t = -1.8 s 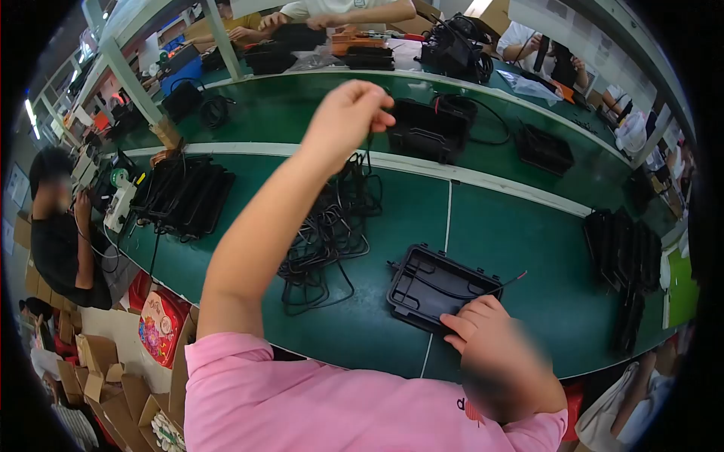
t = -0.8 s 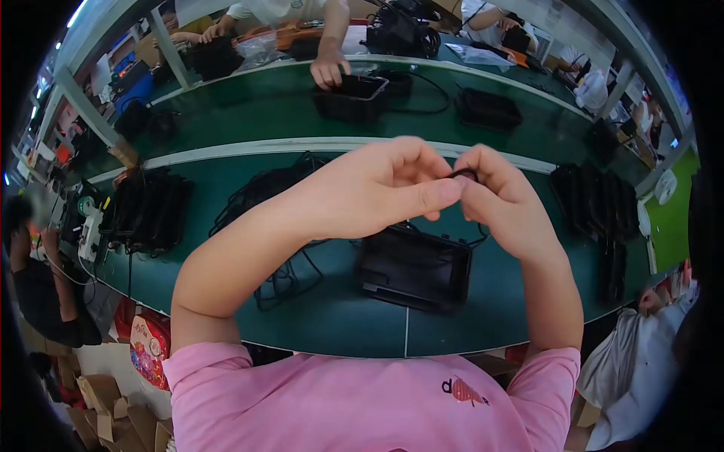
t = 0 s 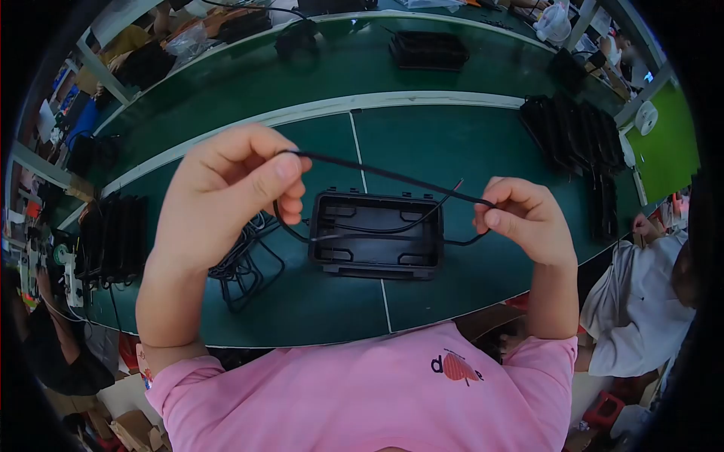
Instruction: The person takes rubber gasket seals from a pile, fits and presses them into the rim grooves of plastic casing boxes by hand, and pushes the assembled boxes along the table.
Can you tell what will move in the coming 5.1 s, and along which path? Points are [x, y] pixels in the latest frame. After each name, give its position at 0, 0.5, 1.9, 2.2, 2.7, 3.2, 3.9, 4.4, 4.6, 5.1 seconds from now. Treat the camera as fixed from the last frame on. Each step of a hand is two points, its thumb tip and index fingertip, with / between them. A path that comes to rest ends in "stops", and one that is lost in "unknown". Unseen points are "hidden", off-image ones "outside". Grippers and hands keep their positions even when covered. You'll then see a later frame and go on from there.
black plastic casing box with wire: [376, 234] [376, 234] [380, 252] stops
black rubber gasket seal: [382, 203] [399, 194] [380, 245] [382, 243] [379, 244] [379, 246] stops
left hand: [285, 158]/[294, 162] [347, 151]/[353, 162] [311, 244]/[310, 240] stops
right hand: [488, 214]/[483, 206] [452, 186]/[445, 192] [434, 204]/[431, 198] [431, 207]/[426, 200] [417, 207]/[417, 201] [417, 242]/[419, 236] [430, 204]/[435, 202] [427, 206]/[435, 205] [427, 204]/[435, 205] [429, 200]/[432, 201]

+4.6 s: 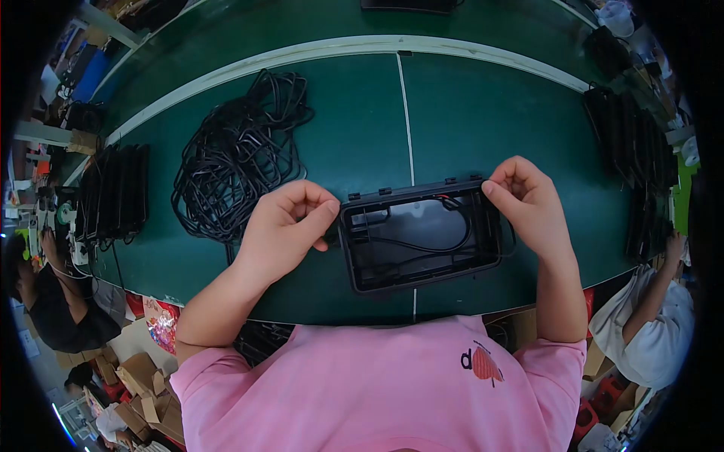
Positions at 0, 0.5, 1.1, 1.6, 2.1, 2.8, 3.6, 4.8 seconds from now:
left hand: [337, 208]/[333, 205] [339, 207]/[338, 205] [339, 204]/[341, 203] [343, 213]/[346, 208] [340, 185]/[342, 179] [341, 185]/[341, 178] [339, 188]/[341, 180] [339, 188]/[340, 171]
right hand: [484, 183]/[492, 186] [487, 179]/[490, 180] [486, 182]/[484, 188] [486, 184]/[481, 190] [484, 176]/[478, 182] [481, 182]/[481, 185] [484, 180]/[478, 186] [490, 183]/[481, 175]

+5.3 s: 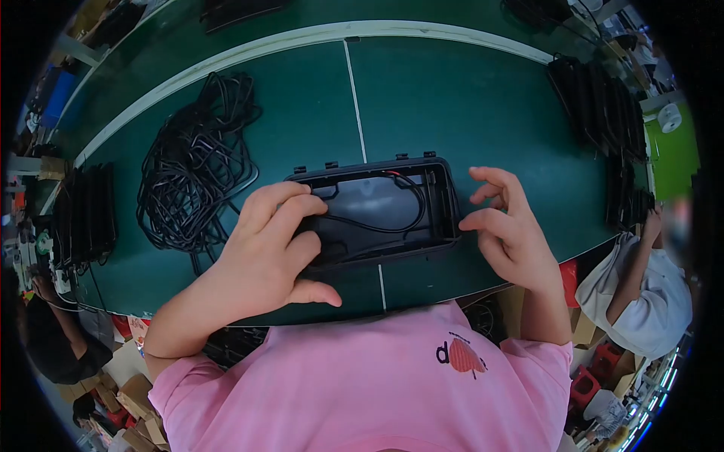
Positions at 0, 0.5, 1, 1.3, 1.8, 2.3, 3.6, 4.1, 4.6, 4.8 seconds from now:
black rubber gasket seal: [373, 211] [371, 214] [368, 216] [369, 216] [369, 216] [371, 226] [372, 215] [367, 211] [372, 207] [372, 205]
left hand: [332, 298]/[296, 252] [315, 308]/[298, 269] [295, 264]/[287, 224] [281, 226]/[282, 202] [301, 274]/[291, 229] [309, 289]/[291, 257] [301, 284]/[318, 273] [354, 288]/[372, 238] [367, 238]/[354, 165] [364, 232]/[356, 160]
right hand: [489, 229]/[467, 223] [485, 213]/[459, 197] [477, 197]/[451, 174] [476, 199]/[448, 175] [477, 218]/[452, 195] [446, 278]/[459, 238] [451, 257]/[453, 250] [400, 283]/[391, 235] [372, 248]/[396, 164] [371, 248]/[399, 159]

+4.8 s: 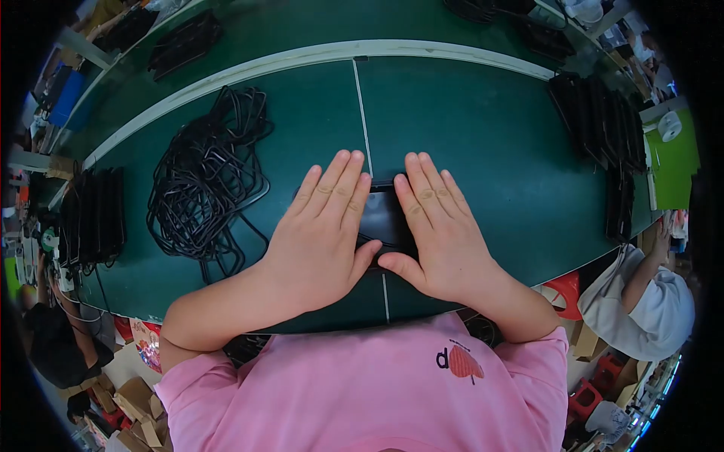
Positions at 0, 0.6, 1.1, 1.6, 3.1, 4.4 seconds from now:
black plastic casing box with wire: [379, 219] [385, 220] [396, 219] [371, 217] [384, 219] [229, 21]
left hand: [371, 245]/[365, 176] [367, 234]/[360, 170] [355, 255]/[325, 178] [390, 272]/[367, 195] [377, 289]/[370, 261] outside
right hand: [378, 260]/[405, 176] [381, 245]/[411, 169] [405, 244]/[449, 163] [381, 235]/[400, 165] [480, 432]/[451, 388] [461, 203]/[466, 192]

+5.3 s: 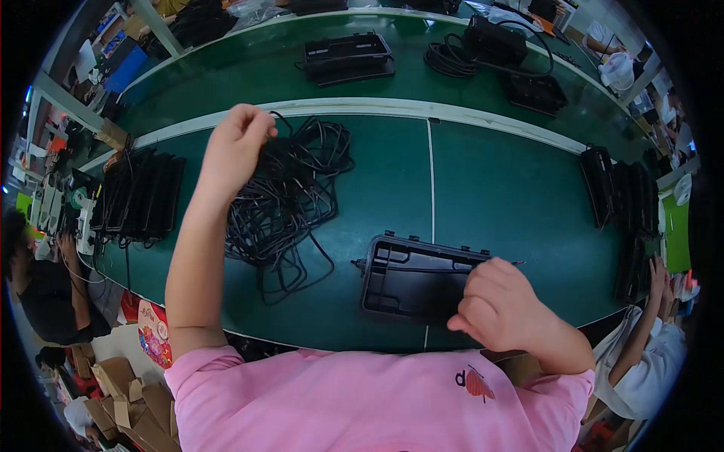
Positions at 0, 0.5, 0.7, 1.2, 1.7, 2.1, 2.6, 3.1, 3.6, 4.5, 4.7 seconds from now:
black rubber gasket seal: [279, 138] [370, 188] [388, 236] [489, 219] [528, 257] [479, 282] [438, 276] [428, 276] stops
left hand: [266, 114]/[268, 122] [244, 83]/[291, 109] [327, 124]/[360, 144] [490, 177]/[487, 154] [508, 187]/[504, 191] [415, 235]/[420, 249] [368, 233]/[376, 246] [371, 240]/[374, 235] [373, 238]/[378, 232] [378, 237]/[377, 234] [375, 232]/[375, 233]
right hand: [448, 325]/[469, 312] [397, 175]/[384, 101] [429, 200]/[400, 172] [512, 206]/[538, 167] [533, 252]/[538, 233] [542, 275]/[538, 268] [499, 268]/[491, 267] [492, 274]/[510, 225] [482, 265]/[484, 251] [493, 271]/[499, 268] [492, 270]/[498, 270]

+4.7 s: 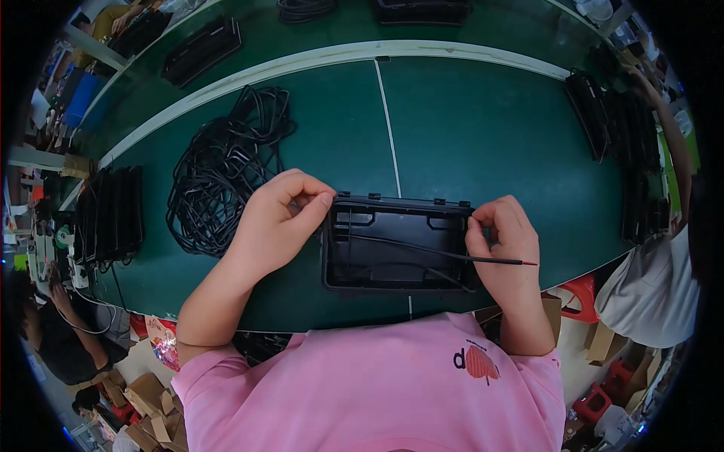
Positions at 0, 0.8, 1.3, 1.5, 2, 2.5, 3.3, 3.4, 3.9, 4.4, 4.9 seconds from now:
black plastic casing box with wire: [398, 245] [401, 246] [402, 247] [400, 247] [398, 239] [397, 222] stops
black rubber gasket seal: [398, 240] [403, 239] [404, 239] [402, 239] [398, 234] [399, 218] [396, 223] stops
left hand: [326, 197]/[326, 198] [328, 204]/[329, 198] [331, 200]/[330, 200] [333, 202]/[333, 206] [335, 191]/[337, 199] [372, 285]/[343, 240] [337, 292]/[333, 262] [337, 298]/[338, 256] [325, 244]/[319, 202] [323, 274]/[319, 247] [324, 270]/[321, 249]
right hand: [476, 221]/[482, 219] [473, 222]/[481, 217] [478, 204]/[475, 208] [470, 205]/[468, 213] [470, 192]/[466, 202] [510, 166]/[489, 145] [479, 270]/[468, 251] [490, 256]/[478, 232] [494, 235]/[476, 199] [465, 282]/[470, 254] [460, 278]/[469, 266]

